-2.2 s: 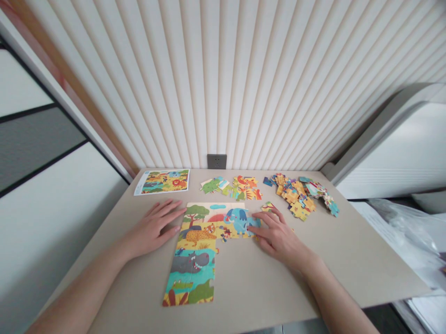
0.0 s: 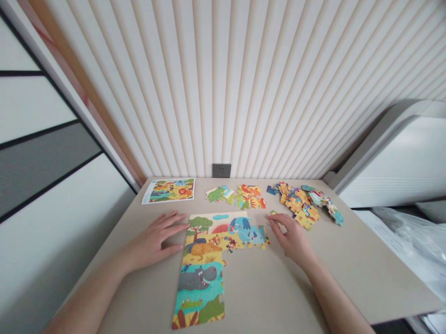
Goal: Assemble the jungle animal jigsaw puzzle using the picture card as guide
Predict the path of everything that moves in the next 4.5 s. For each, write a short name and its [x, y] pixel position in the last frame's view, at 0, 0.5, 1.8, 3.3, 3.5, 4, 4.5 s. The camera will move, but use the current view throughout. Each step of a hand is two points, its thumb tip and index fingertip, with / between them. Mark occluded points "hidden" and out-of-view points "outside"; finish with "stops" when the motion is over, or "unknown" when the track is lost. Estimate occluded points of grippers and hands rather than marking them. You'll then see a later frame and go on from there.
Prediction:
blue cloud puzzle piece: [226, 192] [226, 192] [223, 192] [262, 229] [263, 230] [267, 220] [256, 217]
left hand: [180, 245]/[189, 226] [182, 237]/[190, 222] [183, 237]/[192, 222] [187, 235]/[191, 219] stops
right hand: [273, 222]/[267, 219] [269, 222]/[264, 221] [219, 197]/[222, 187] [272, 238]/[267, 221] [273, 236]/[269, 222] [265, 213]/[255, 200] [260, 222]/[252, 215]

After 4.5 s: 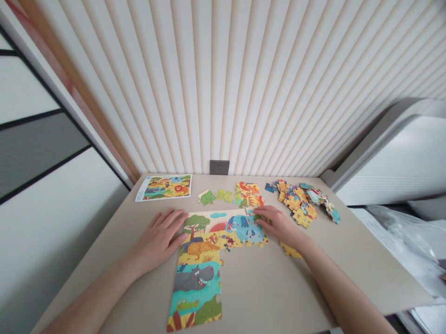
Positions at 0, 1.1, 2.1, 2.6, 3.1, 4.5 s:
right hand: [258, 220]/[251, 213] [275, 215]/[266, 215] [276, 224]/[269, 210] [273, 219]/[268, 209] [273, 217]/[267, 209] [243, 205]/[231, 194]

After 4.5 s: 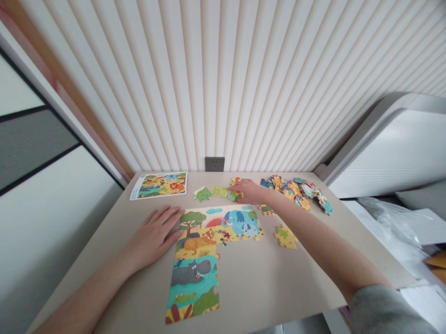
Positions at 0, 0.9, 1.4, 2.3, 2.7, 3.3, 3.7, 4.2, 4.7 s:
partly assembled jungle puzzle: [204, 248] [204, 248] [204, 248] [204, 248] [204, 248] [203, 248] [189, 250] stops
right hand: [239, 201]/[227, 190] [244, 190]/[242, 191] [236, 201]/[236, 192] [237, 202]/[235, 191] [242, 198]/[239, 192] [262, 223]/[256, 223] [256, 230]/[249, 231] [267, 218]/[261, 218] [265, 220]/[260, 220]

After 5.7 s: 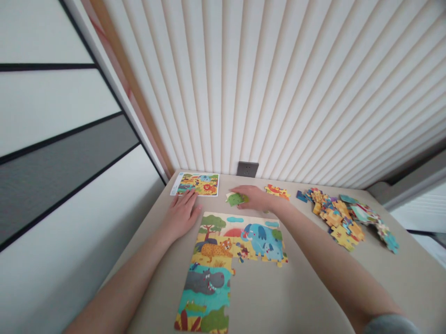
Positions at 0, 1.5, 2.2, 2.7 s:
green treetop puzzle piece: [235, 199] [290, 231] stops
left hand: [199, 206]/[199, 193] [205, 216]/[210, 210] stops
right hand: [238, 208]/[229, 192] [295, 243]/[287, 219] [293, 244]/[287, 217] [289, 239]/[276, 229]

